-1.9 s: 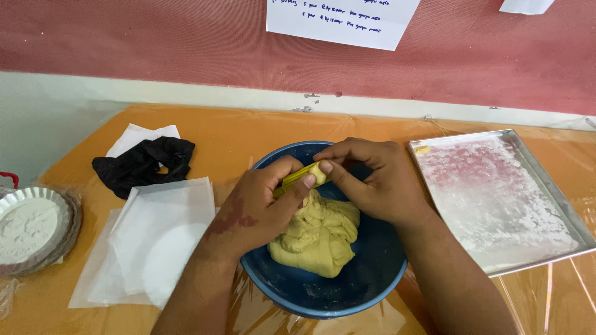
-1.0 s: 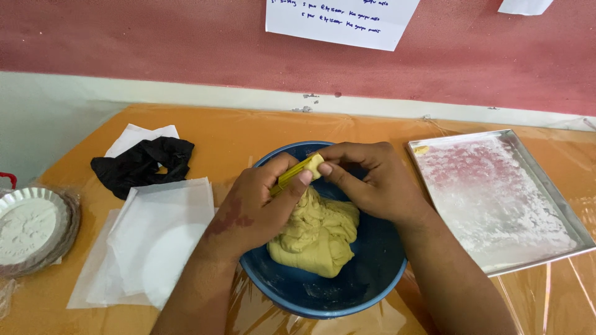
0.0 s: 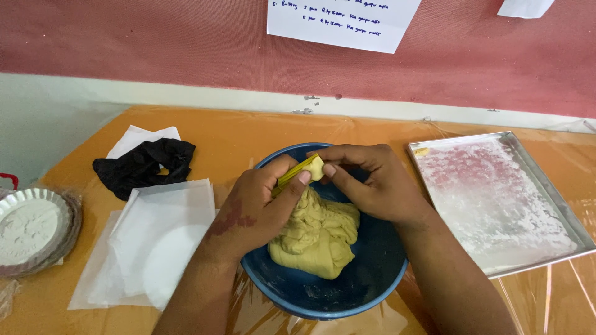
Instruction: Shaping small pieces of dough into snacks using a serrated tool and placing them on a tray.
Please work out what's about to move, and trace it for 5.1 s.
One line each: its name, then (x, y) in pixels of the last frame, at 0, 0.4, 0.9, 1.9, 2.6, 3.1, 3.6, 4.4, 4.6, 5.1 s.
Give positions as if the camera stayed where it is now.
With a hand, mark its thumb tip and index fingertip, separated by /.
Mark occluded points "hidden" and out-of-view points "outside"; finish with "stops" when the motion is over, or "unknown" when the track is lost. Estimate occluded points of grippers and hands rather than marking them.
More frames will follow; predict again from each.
yellow ridged shaping tool: (292, 174) (296, 176) (294, 183) (292, 183) (291, 182) (294, 180) (294, 184) (292, 188) (288, 184) (287, 184)
small piece of dough: (316, 168) (316, 176) (318, 182) (314, 173) (315, 174) (315, 178) (316, 183) (317, 182) (313, 173) (311, 172)
left hand: (304, 173)/(300, 192) (304, 181)/(304, 196) (308, 184)/(299, 207) (309, 188)/(295, 205) (306, 182)/(297, 207) (302, 179)/(297, 207) (303, 180)/(299, 213) (309, 183)/(297, 213) (301, 174)/(298, 204) (305, 180)/(294, 207)
right hand: (328, 168)/(311, 157) (319, 171)/(308, 161) (319, 171)/(313, 174) (318, 176)/(308, 173) (317, 176)/(308, 176) (319, 167)/(309, 171) (320, 171)/(311, 170) (323, 164)/(307, 169) (319, 173)/(299, 163) (327, 175)/(304, 156)

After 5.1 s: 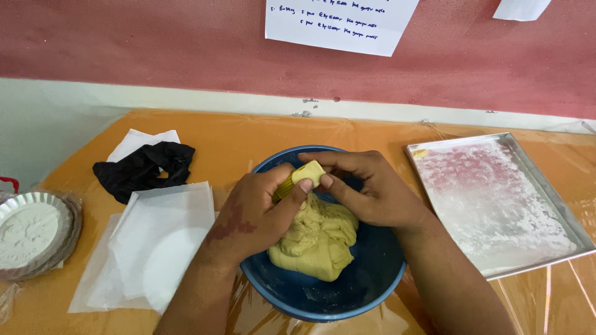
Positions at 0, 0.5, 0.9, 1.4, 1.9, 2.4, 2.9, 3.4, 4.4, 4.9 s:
small piece of dough: (309, 174) (314, 179) (314, 184) (311, 180) (311, 176) (310, 175) (316, 173) (317, 172) (316, 186) (318, 172)
left hand: (304, 182)/(293, 208) (308, 184)/(296, 208) (306, 183)/(292, 216) (305, 186)/(293, 211) (302, 185)/(297, 205) (296, 180)/(294, 209) (301, 184)/(306, 199) (303, 183)/(295, 200) (298, 179)/(299, 210) (295, 178)/(296, 204)
right hand: (326, 177)/(302, 158) (327, 164)/(305, 175) (319, 173)/(306, 174) (317, 174)/(304, 173) (325, 180)/(301, 164) (326, 173)/(301, 162) (319, 178)/(304, 160) (320, 175)/(309, 157) (317, 167)/(309, 170) (315, 181)/(304, 158)

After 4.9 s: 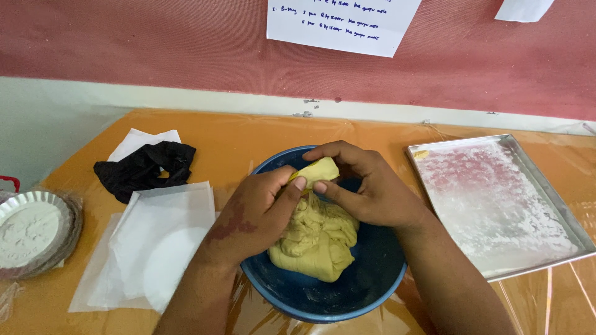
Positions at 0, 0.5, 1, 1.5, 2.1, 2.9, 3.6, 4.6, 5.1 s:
yellow ridged shaping tool: (292, 178) (289, 182) (288, 183) (296, 188) (298, 183) (289, 186) (288, 189) (288, 189) (289, 184)
left hand: (296, 178)/(297, 204) (299, 187)/(296, 206) (305, 187)/(297, 206) (308, 192)/(298, 212) (301, 185)/(302, 209) (303, 186)/(287, 214) (308, 189)/(290, 214) (307, 192)/(295, 211) (299, 180)/(292, 209)
right hand: (316, 182)/(305, 158) (325, 179)/(307, 144) (338, 174)/(314, 143) (322, 168)/(309, 165) (321, 171)/(311, 167) (326, 177)/(303, 165) (327, 176)/(305, 167) (332, 179)/(303, 158) (329, 173)/(304, 163)

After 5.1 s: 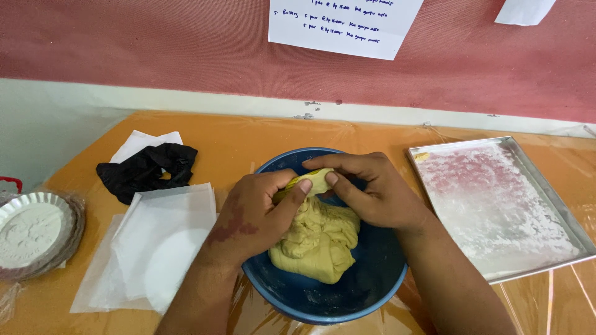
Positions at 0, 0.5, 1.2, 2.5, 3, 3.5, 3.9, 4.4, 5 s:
left hand: (300, 181)/(293, 210) (303, 184)/(300, 212) (307, 188)/(301, 217) (294, 177)/(292, 211) (300, 191)/(304, 207) (297, 184)/(305, 212) (299, 186)/(296, 216) (300, 190)/(301, 213) (304, 196)/(303, 209)
right hand: (330, 175)/(305, 164) (320, 175)/(306, 168) (317, 175)/(310, 178) (319, 183)/(308, 157) (313, 185)/(309, 155) (317, 187)/(308, 152) (315, 190)/(308, 157) (316, 188)/(308, 155) (328, 181)/(307, 147)

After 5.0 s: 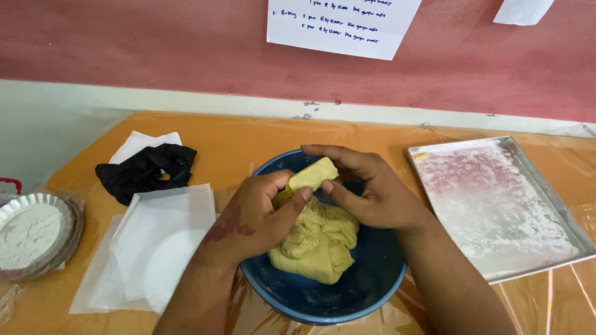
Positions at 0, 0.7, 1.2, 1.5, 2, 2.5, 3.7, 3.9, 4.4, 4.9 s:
left hand: (302, 196)/(303, 209) (302, 188)/(296, 204) (303, 190)/(303, 207) (302, 191)/(301, 206) (302, 193)/(299, 210) (300, 189)/(303, 209) (306, 189)/(295, 217) (304, 186)/(295, 212) (302, 181)/(295, 215) (307, 187)/(293, 215)
right hand: (327, 181)/(305, 147) (341, 170)/(317, 147) (334, 172)/(315, 145) (340, 172)/(315, 149) (337, 173)/(313, 148) (338, 168)/(315, 144) (328, 178)/(310, 171) (324, 179)/(311, 169) (327, 173)/(312, 176) (326, 174)/(309, 174)

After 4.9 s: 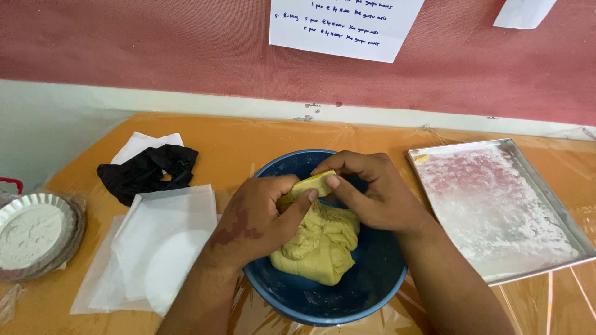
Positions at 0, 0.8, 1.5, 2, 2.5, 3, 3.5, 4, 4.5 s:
yellow ridged shaping tool: (290, 195) (293, 194) (306, 179) (293, 196) (285, 190) (291, 187) (312, 179) (307, 175) (286, 185)
small piece of dough: (315, 185) (320, 178) (324, 181) (321, 181) (313, 175) (317, 183) (319, 185) (320, 181) (313, 168)
left hand: (308, 188)/(295, 215) (302, 198)/(302, 214) (297, 186)/(294, 219) (307, 202)/(307, 219) (310, 187)/(304, 214) (304, 182)/(296, 213) (298, 177)/(302, 211) (294, 174)/(299, 207) (304, 185)/(303, 188)
right hand: (328, 175)/(311, 175) (325, 179)/(310, 157) (319, 189)/(313, 169) (328, 183)/(310, 165) (338, 172)/(310, 154) (330, 177)/(313, 170) (330, 171)/(311, 179) (350, 164)/(312, 162) (337, 166)/(319, 140)

